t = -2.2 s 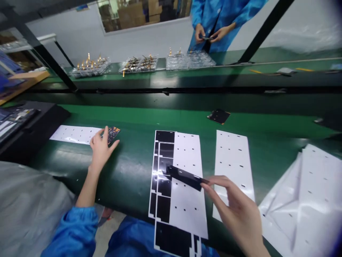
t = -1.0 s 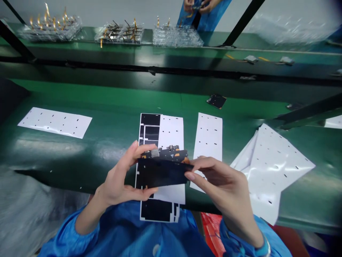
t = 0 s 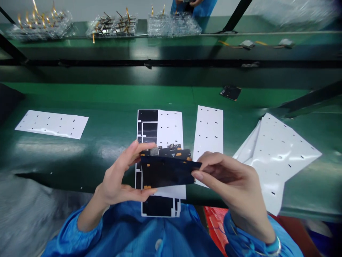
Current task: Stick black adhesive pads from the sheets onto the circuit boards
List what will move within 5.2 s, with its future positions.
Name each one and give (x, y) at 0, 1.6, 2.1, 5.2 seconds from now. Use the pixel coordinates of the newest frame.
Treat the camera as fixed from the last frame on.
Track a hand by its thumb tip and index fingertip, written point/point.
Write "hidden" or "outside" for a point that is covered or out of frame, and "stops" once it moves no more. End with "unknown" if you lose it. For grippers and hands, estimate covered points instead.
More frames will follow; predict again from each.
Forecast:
black circuit board: (167, 155) (166, 170) (175, 165) hidden
black adhesive pad: (169, 172) (164, 179) (172, 174) hidden
white backing sheet: (171, 141) (171, 141) (171, 141) (167, 148)
left hand: (154, 190)/(137, 142) (149, 187)/(159, 186) (154, 182)/(164, 180) (107, 151)/(104, 141)
right hand: (191, 170)/(198, 173) (166, 179)/(176, 167) (197, 149)/(185, 157) (166, 192)/(157, 171)

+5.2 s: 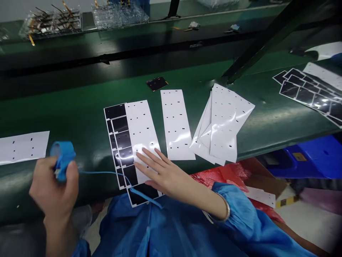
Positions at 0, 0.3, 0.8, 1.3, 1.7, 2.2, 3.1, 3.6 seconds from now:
blue anti-static wrist strap: (63, 157) (91, 135) (74, 129) stops
stack of black adhesive pad sheets: (123, 153) (123, 153) (130, 153) (125, 148) stops
white backing sheet: (144, 140) (147, 140) (179, 133) (193, 132) (185, 134) (191, 135) (186, 138) (186, 137)
white backing sheet: (177, 125) (177, 125) (194, 112) (192, 91) (179, 98) hidden hidden hidden
pile of white backing sheets: (222, 125) (222, 125) (222, 125) (232, 121) (208, 126) (201, 130) (200, 133) (200, 134)
left hand: (74, 162)/(70, 152) (109, 149)/(102, 133) (128, 159)/(131, 143) (127, 149)/(131, 129) (188, 147)/(187, 123) (189, 158)/(189, 126) (194, 169)/(201, 129) (192, 169)/(204, 127)
right hand: (147, 180)/(134, 164) (152, 173)/(146, 151) (187, 156)/(179, 142) (235, 126)/(258, 119) (206, 129)/(217, 117) (206, 133)/(214, 123) (203, 133)/(203, 125) (197, 136)/(198, 129)

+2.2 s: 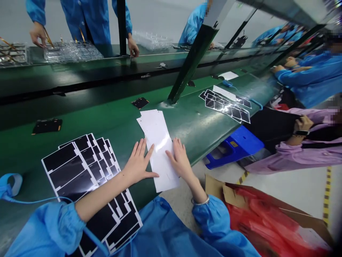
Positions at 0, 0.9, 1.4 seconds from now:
left hand: (160, 176)/(154, 145) (165, 187)/(162, 147) (163, 188)/(162, 146)
right hand: (167, 149)/(172, 138) (162, 152)/(163, 143) (158, 156)/(160, 147)

